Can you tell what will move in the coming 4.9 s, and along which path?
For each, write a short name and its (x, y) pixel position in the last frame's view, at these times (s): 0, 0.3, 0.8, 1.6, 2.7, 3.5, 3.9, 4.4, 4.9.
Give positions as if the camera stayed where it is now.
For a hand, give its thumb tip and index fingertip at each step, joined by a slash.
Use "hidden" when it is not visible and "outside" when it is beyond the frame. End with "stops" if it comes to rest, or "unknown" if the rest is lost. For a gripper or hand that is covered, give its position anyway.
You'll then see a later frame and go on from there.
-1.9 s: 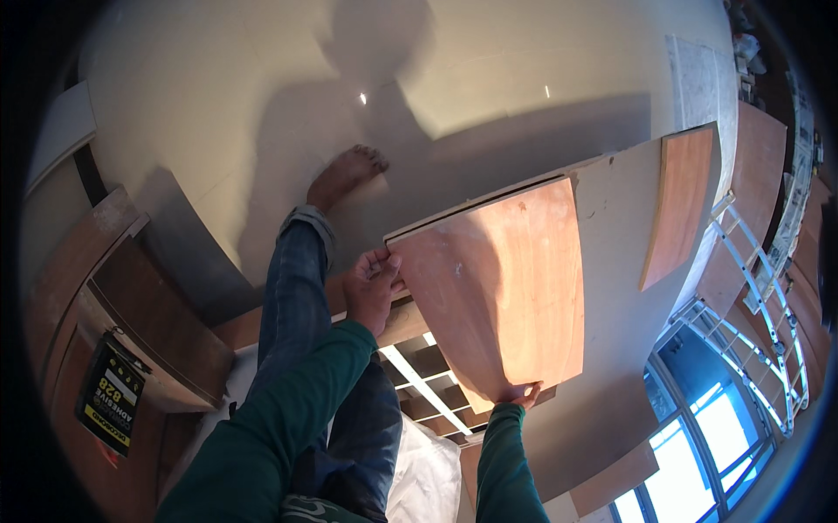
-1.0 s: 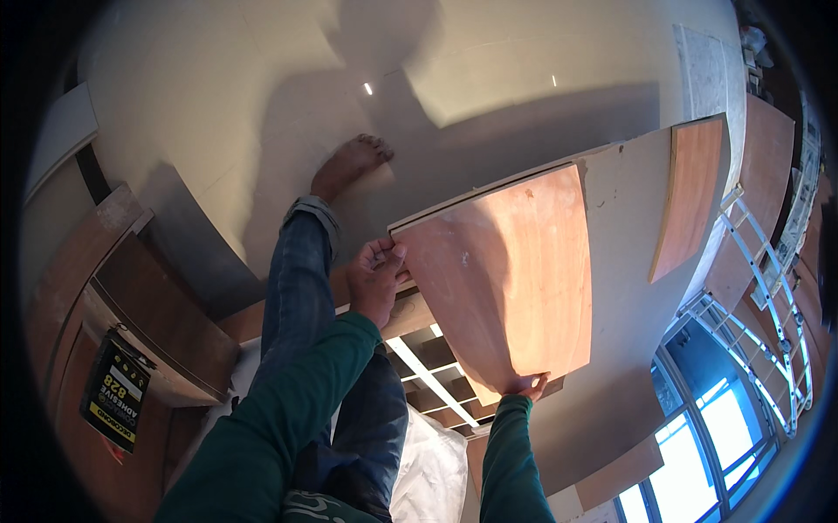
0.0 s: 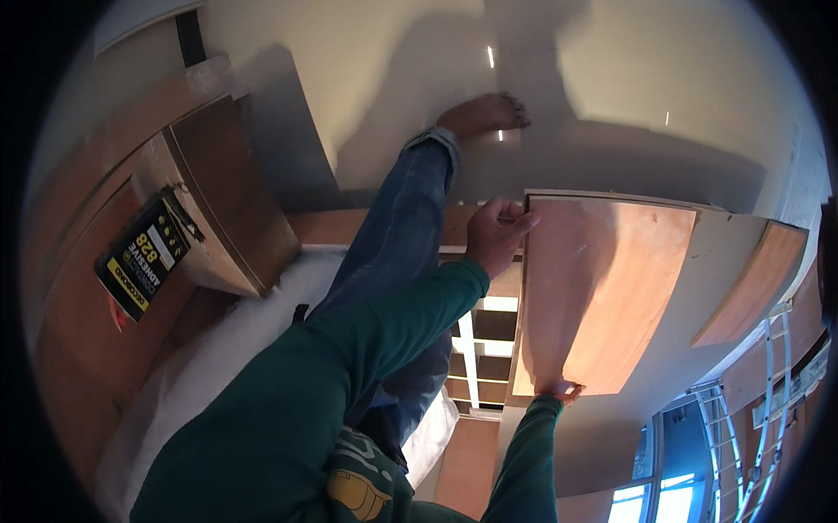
wide reddish plywood panel: (598, 290) (603, 287) (598, 278) (592, 277) (587, 265) stops
left hand: (535, 222)/(521, 217) (507, 216)/(507, 214) (499, 255)/(503, 238) (529, 251)/(523, 238) (530, 255)/(519, 240) (525, 254)/(516, 239) (525, 253)/(514, 240) (525, 254)/(515, 241) (516, 253)/(505, 239)
right hand: (586, 386)/(575, 373) (589, 386)/(577, 373) (585, 372)/(566, 369) (577, 365)/(561, 365) (568, 358)/(555, 354) stops

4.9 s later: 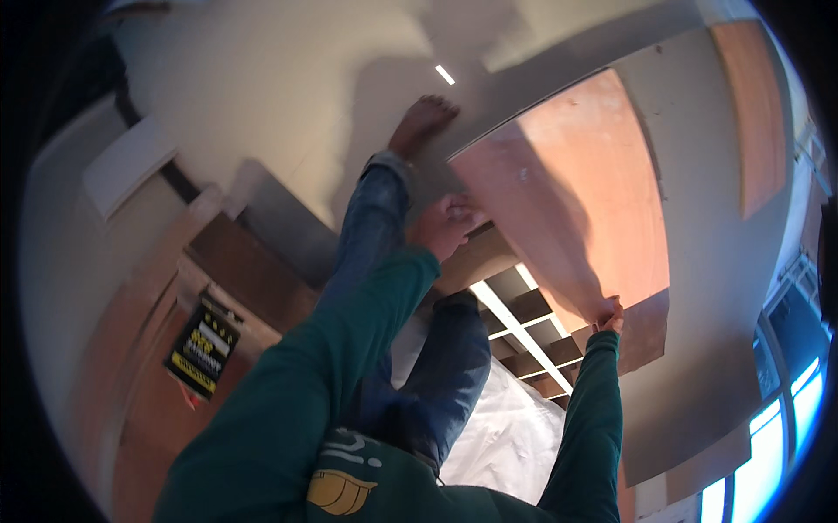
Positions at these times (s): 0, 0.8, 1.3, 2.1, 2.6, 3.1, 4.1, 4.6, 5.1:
wide reddish plywood panel: (577, 194) (576, 193) (577, 195) (581, 189) (582, 188) (579, 188) (575, 201) (579, 196) (594, 214)
left hand: (477, 214)/(468, 210) (307, 279)/(298, 263) (285, 312)/(275, 296) (285, 321)/(272, 303) (284, 319)/(268, 301) (332, 201)/(324, 178) (448, 163)/(446, 150) (482, 211)/(515, 175) (454, 275)/(505, 249)
right hand: (619, 298)/(609, 302) (617, 284)/(609, 286) (616, 283)/(611, 283) (618, 287)/(616, 283) (619, 286)/(614, 285) (614, 287)/(607, 288) (581, 303)/(586, 297) (613, 279)/(605, 278) (613, 292)/(607, 285)

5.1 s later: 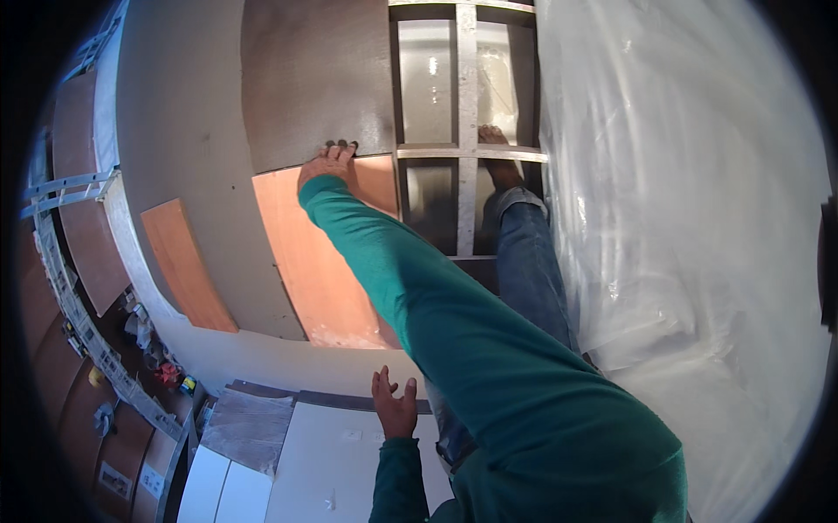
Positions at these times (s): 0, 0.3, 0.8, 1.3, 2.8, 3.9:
wide reddish plywood panel: (327, 261) (328, 262) (342, 261) (348, 261) (371, 259) (371, 259)
left hand: (413, 385)/(386, 368) (420, 409)/(396, 397) (428, 426)/(408, 419) (441, 439)/(423, 433) (449, 448)/(428, 444) (525, 379)/(525, 378)
right hand: (312, 170)/(321, 156) (321, 172)/(331, 159) (334, 165)/(341, 150) (338, 165)/(342, 157) (327, 178)/(333, 156) (495, 171)/(496, 138)

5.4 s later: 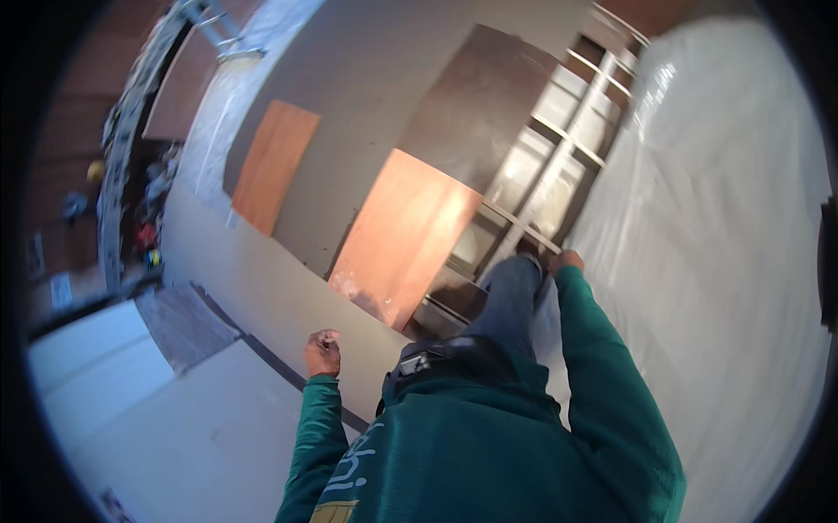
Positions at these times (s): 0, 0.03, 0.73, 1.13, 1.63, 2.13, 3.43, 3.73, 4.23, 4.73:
left hand: (331, 336)/(334, 336) (334, 341)/(338, 341) (450, 452)/(450, 452) (483, 452)/(484, 451) (335, 446)/(333, 444) outside (321, 386)/(319, 383) (262, 313)/(266, 301) (249, 342)/(252, 345) (275, 423)/(278, 423)
right hand: (548, 258)/(553, 262) (550, 253)/(555, 253) (407, 272)/(406, 245) (419, 278)/(410, 261) (428, 182)/(428, 165) (366, 288)/(375, 279) (216, 339)/(216, 338) (218, 371)/(216, 367) (193, 344)/(189, 340) (219, 402)/(218, 397)

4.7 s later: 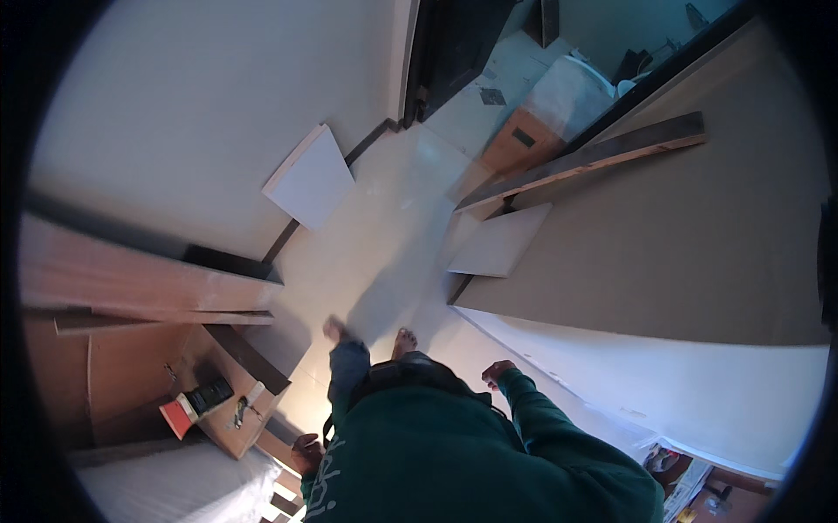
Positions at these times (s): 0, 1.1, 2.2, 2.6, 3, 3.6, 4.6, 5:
long dark laminated plank: (583, 161) (583, 161) (515, 229) (451, 295) (327, 501) outside outside outside
left hand: (313, 445)/(313, 440) (360, 111)/(359, 110) (503, 96)/(503, 99) (480, 133)/(479, 138) (401, 274)/(387, 272) (456, 498)/(412, 486) outside outside
right hand: (481, 376)/(482, 382) (497, 258)/(500, 266) (496, 173)/(506, 192) (447, 219)/(452, 235) (319, 391)/(326, 406) outside (258, 384)/(257, 368) (258, 390)/(249, 375)

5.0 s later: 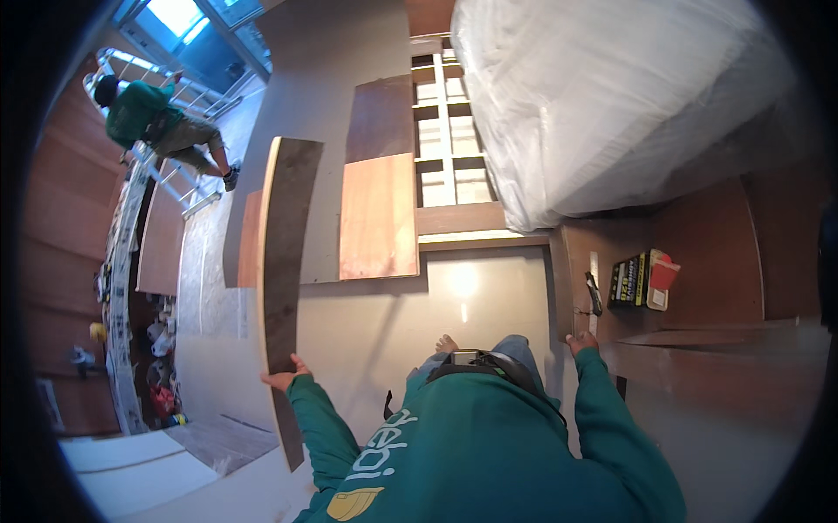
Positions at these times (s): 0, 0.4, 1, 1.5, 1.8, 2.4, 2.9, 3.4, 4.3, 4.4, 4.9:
long dark laminated plank: (280, 294) (243, 304) (246, 318) (236, 353) (232, 370) (189, 411) (169, 444) (165, 449) (204, 432) stops
left hand: (257, 373)/(269, 366) (216, 364)/(237, 365) (215, 330)/(231, 344) (216, 324)/(213, 339) (216, 340)/(201, 359) (221, 357)/(190, 384) (226, 380)/(195, 407) (226, 384)/(191, 424) (221, 394)/(191, 420) (221, 395)/(192, 421) (225, 396)/(190, 428)
right hand: (569, 337)/(582, 335) (578, 311)/(590, 310) (572, 295)/(580, 299) (572, 289)/(577, 293) (564, 302)/(570, 305) (552, 316)/(553, 318) (544, 312)/(549, 320) (545, 314)/(548, 312) (540, 314)/(546, 318) stops

